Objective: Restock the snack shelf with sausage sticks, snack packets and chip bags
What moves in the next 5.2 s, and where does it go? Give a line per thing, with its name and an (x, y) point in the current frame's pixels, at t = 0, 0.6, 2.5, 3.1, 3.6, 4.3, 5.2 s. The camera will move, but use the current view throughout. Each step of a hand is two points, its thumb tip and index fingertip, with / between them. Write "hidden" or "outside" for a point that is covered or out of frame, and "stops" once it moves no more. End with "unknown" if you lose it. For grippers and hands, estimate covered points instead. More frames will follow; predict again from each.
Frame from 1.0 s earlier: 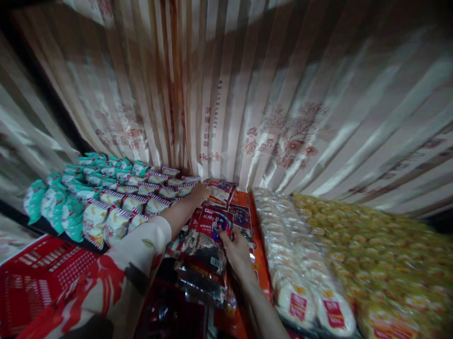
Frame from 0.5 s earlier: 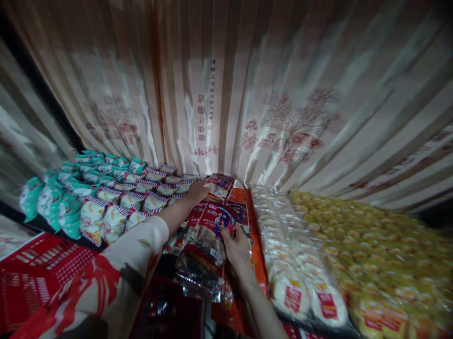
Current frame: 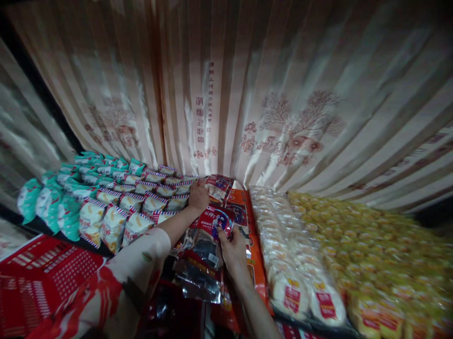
red and silver foil snack packet: (206, 248) (207, 244) (189, 244) (189, 244) hidden hidden hidden
red and silver foil snack packet: (217, 189) (216, 189) (217, 190) (226, 222) (199, 243) (205, 237) (202, 239)
left hand: (206, 190)/(207, 183) (207, 194)/(211, 193) (212, 202)/(215, 194) (208, 198)/(213, 194) (211, 197)/(214, 196) (216, 208)/(212, 194) (209, 206)/(211, 194)

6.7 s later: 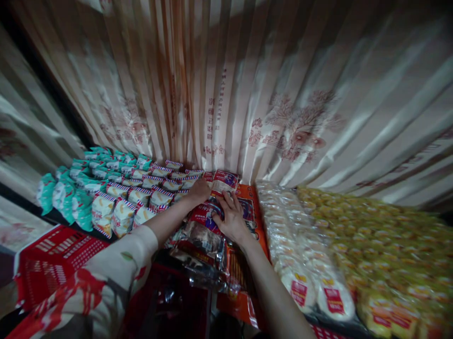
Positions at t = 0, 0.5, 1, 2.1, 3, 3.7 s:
left hand: (210, 184)/(211, 183) (216, 188)/(213, 185) (214, 186)/(215, 187) (186, 266)/(180, 244) (191, 264)/(197, 240) (183, 258)/(193, 236)
right hand: (215, 213)/(216, 197) (214, 214)/(213, 199) (213, 210)/(216, 197) (213, 211)/(213, 204) (218, 208)/(212, 203) (218, 209)/(213, 207)

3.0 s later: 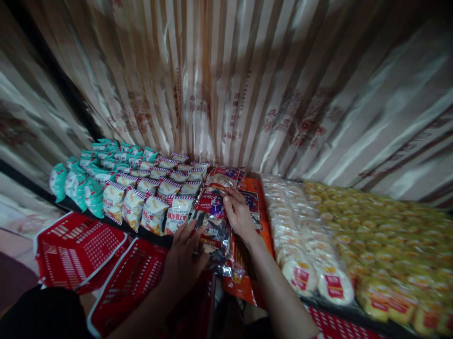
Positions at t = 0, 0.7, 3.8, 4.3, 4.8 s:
red and silver foil snack packet: hidden hidden (138, 306) outside (205, 253)
left hand: (199, 250)/(205, 228) (191, 245)/(201, 224) unknown
right hand: (225, 199)/(219, 195) (226, 200)/(220, 198) outside (176, 302)/(188, 272) (232, 215)/(233, 210)

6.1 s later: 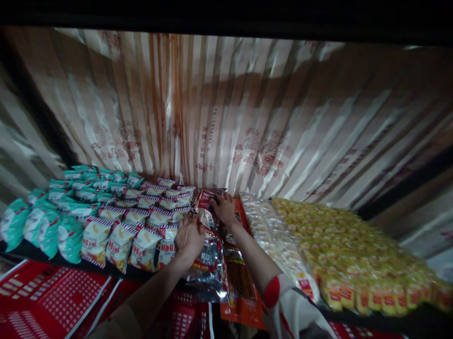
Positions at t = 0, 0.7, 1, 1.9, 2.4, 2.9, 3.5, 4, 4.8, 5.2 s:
red and silver foil snack packet: hidden (232, 237) (233, 240) (239, 274) (211, 236) (204, 224) (205, 223) (208, 217) (207, 214) (206, 213)
left hand: (199, 226)/(198, 217) (220, 276)/(231, 270) (220, 289)/(232, 283) (235, 291)/(225, 268) (203, 255)/(201, 239) unknown
right hand: (213, 199)/(216, 195) (236, 243)/(234, 234) (240, 241)/(236, 226) (249, 271)/(243, 247) (219, 225)/(216, 215) (212, 221)/(210, 212) (199, 215)/(205, 204) (207, 211)/(206, 206) (195, 203)/(198, 197) (195, 204)/(199, 195)

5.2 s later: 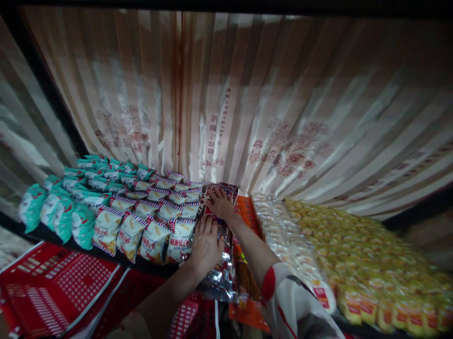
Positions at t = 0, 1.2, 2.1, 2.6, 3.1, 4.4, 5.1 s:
red and silver foil snack packet: hidden hidden outside outside outside (200, 338) (197, 293)
left hand: (220, 236)/(217, 221) (191, 281)/(203, 272) outside outside outside outside/(189, 329) (182, 315)/(178, 274)
right hand: (205, 200)/(209, 192) (233, 314)/(227, 298) outside unknown

